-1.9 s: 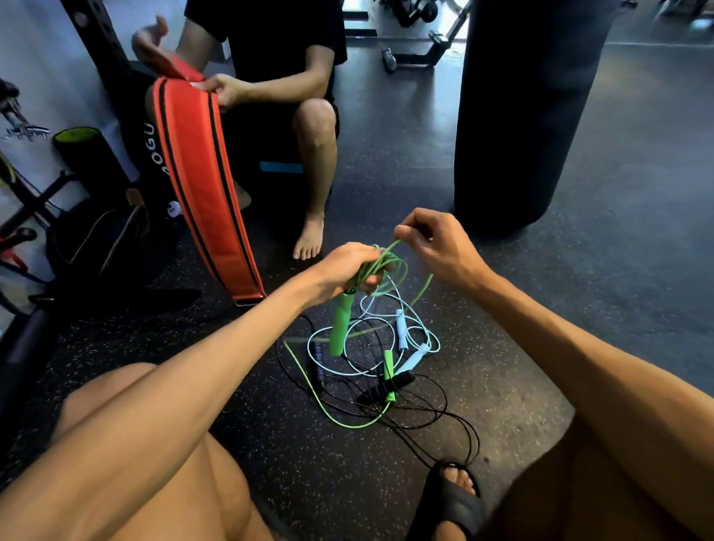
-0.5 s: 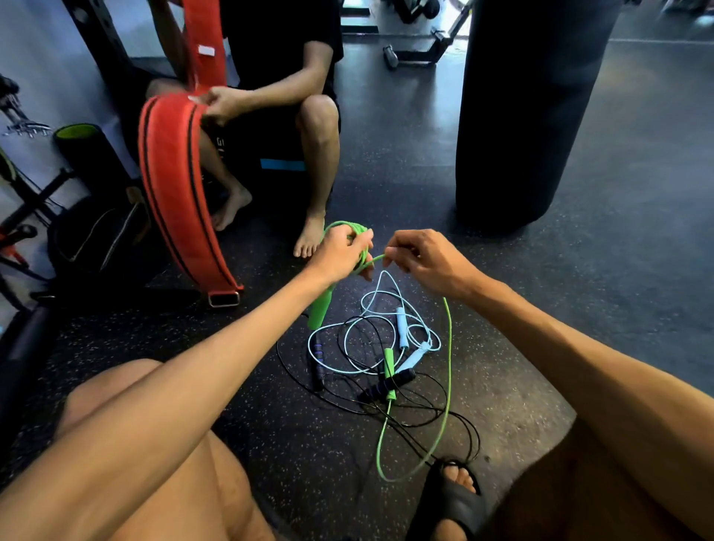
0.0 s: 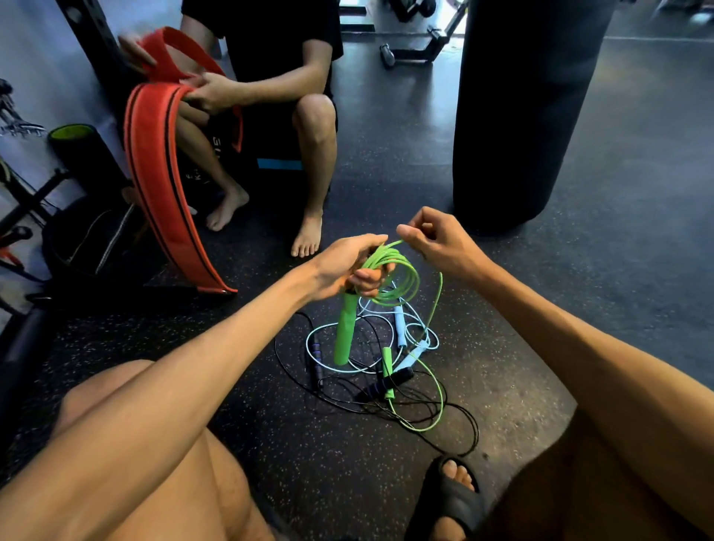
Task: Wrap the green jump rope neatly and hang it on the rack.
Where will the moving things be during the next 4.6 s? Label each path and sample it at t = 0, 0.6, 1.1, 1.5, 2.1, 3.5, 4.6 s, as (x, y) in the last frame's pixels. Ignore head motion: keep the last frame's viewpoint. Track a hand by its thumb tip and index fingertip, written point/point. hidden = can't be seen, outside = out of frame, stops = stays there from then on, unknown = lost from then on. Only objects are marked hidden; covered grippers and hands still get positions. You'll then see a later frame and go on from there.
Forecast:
green jump rope: (382, 281) (352, 252) (343, 258) (369, 290) (375, 259) (364, 282) (332, 244)
left hand: (390, 239)/(391, 270) (330, 201)/(342, 209) (360, 231)/(362, 248) (386, 254)/(380, 282) (363, 212)/(373, 229) (379, 247)/(379, 279) (338, 212)/(337, 230)
right hand: (397, 229)/(410, 237) (387, 289)/(393, 288) (378, 263)/(380, 275) (382, 249)/(400, 252) (394, 267)/(397, 270) (387, 243)/(392, 255) (360, 289)/(363, 296)

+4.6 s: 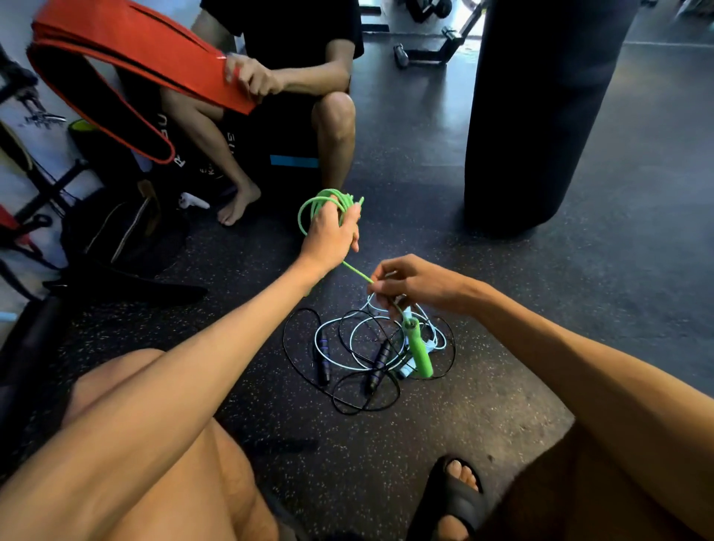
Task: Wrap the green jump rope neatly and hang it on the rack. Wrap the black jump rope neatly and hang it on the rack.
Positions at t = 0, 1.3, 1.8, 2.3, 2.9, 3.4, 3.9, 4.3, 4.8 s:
green jump rope: (348, 240) (206, 302) (135, 317) (49, 343) outside outside outside stops
left hand: (354, 208)/(352, 226) (136, 233)/(165, 274) (61, 273)/(73, 288) outside outside outside outside (111, 343)/(116, 344) (264, 339)/(268, 344)
right hand: (374, 284)/(376, 292) (172, 247)/(167, 281) (98, 277)/(97, 279) (13, 302)/(5, 305) outside outside (22, 334)/(15, 335) (153, 317)/(152, 323) (309, 337)/(312, 342)

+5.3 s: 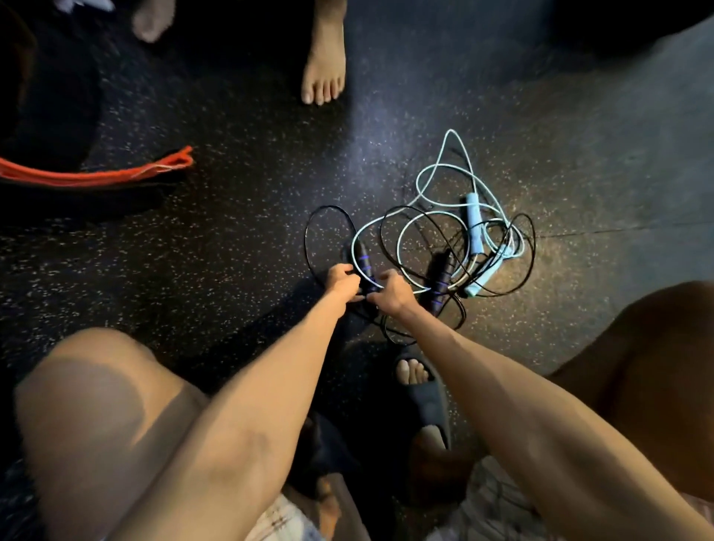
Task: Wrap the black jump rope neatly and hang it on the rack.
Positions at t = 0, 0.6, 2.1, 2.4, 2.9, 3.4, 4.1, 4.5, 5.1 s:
black jump rope: (415, 273) (401, 282) (408, 296) (384, 255) (413, 269) (429, 262) (387, 245) (395, 238) (428, 243)
left hand: (353, 284)/(355, 270) (364, 284)/(363, 279) (386, 259)/(412, 279) (341, 222)/(360, 189) (438, 264)/(461, 253) (519, 275)/(535, 343) (396, 215)/(431, 209) (443, 253)/(447, 268) (518, 273)/(519, 354)
right hand: (364, 298)/(382, 280) (361, 319)/(387, 275) (424, 325)/(425, 341) (440, 335)/(448, 341) (515, 347)/(490, 339) (569, 262)/(567, 275) (462, 331)/(474, 348) (506, 309)/(497, 337) (568, 273)/(511, 333)

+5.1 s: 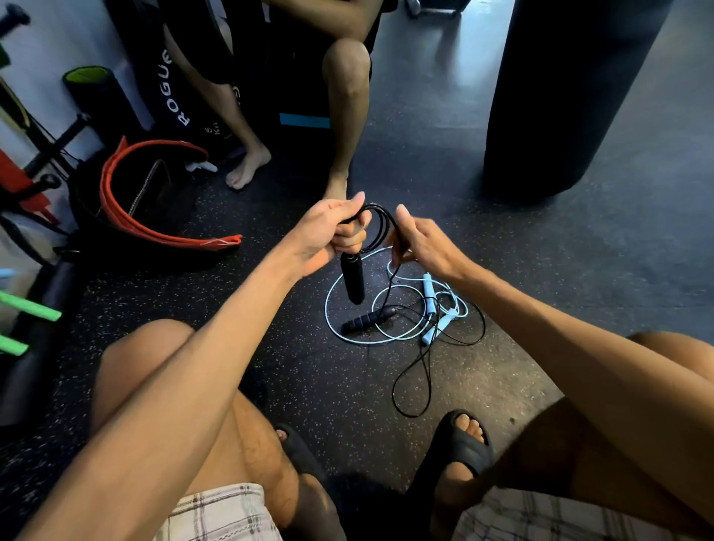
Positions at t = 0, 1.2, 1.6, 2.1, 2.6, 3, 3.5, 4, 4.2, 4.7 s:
black jump rope: (370, 254) (355, 258) (371, 260) (359, 244) (338, 245) (349, 260) (374, 263) (334, 241) (333, 241) (328, 234)
left hand: (365, 197)/(368, 223) (352, 216)/(360, 235) (368, 214)/(379, 238) (332, 184)/(348, 190) (318, 190)/(334, 199) (350, 216)/(359, 230) (375, 223)/(373, 249) (301, 209)/(317, 219) (302, 202)/(316, 215) (309, 194)/(312, 203)
right hand: (394, 212)/(389, 256) (383, 234)/(382, 247) (404, 206)/(401, 222) (381, 271)/(393, 282) (378, 297)/(383, 300) (380, 248)/(379, 261) (428, 206)/(415, 222) (438, 251)/(441, 257) (445, 263)/(446, 260) (407, 278)/(401, 285)

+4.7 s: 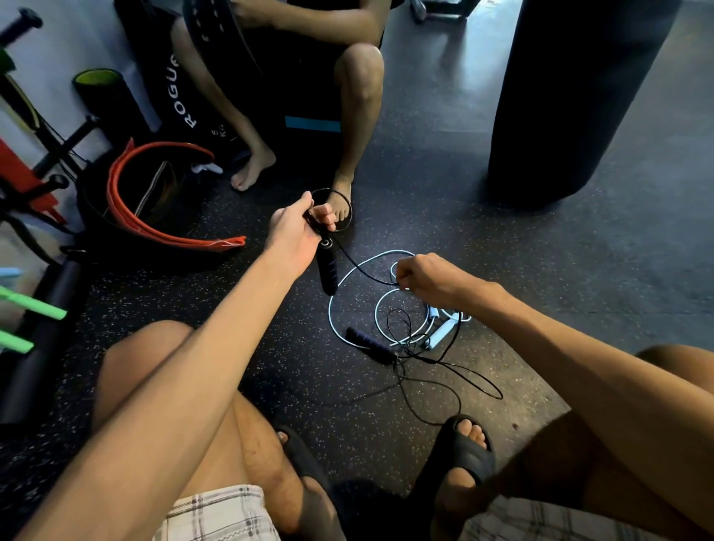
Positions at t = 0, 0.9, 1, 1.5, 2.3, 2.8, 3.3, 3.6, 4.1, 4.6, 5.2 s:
black jump rope: (332, 236) (375, 292) (374, 285) (359, 271) (357, 259) (381, 271) (353, 249) (340, 254) (377, 270) (370, 252) (350, 253)
left hand: (314, 197)/(317, 206) (387, 255)/(382, 267) (380, 248)/(383, 262) (354, 235)/(358, 243) (354, 220)/(366, 236) (381, 227)/(389, 253) (322, 203)/(336, 203) (327, 205)/(342, 215) (379, 232)/(389, 260) (355, 211)/(366, 219) (347, 209)/(357, 221)
right hand: (411, 281)/(405, 289) (396, 257)/(388, 250) (407, 255)/(399, 259) (437, 257)/(432, 256) (391, 244)/(388, 253) (400, 227)/(389, 216) (398, 293)/(399, 298) (388, 275)/(388, 280) (399, 229)/(403, 235) (395, 269)/(402, 272) (386, 275)/(388, 283)

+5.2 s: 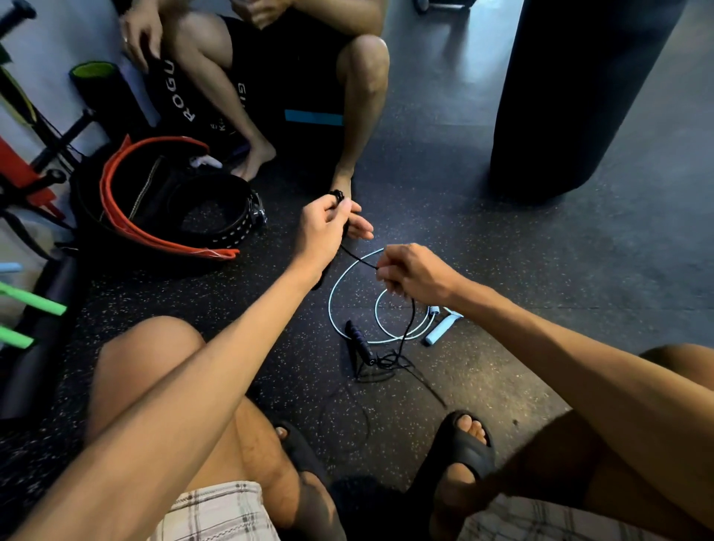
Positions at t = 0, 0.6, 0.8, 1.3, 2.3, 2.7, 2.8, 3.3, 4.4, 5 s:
black jump rope: (348, 248) (374, 265) (370, 243) (342, 238) (377, 263) (355, 229) (344, 229) (347, 248) (336, 228) (367, 269)
left hand: (345, 203)/(355, 215) (381, 219)/(380, 249) (361, 199)/(369, 221) (316, 196)/(331, 196) (379, 217)/(377, 240) (326, 190)/(340, 195) (319, 192)/(333, 194) (353, 213)/(358, 231) (318, 186)/(330, 190) (378, 226)/(378, 261)
right hand: (385, 270)/(387, 278) (393, 215)/(412, 227) (405, 220)/(414, 235) (386, 291)/(394, 289) (396, 217)/(411, 231) (396, 275)/(404, 275) (391, 289)/(399, 290) (382, 241)/(384, 256) (384, 286)/(395, 287) (390, 224)/(400, 237)

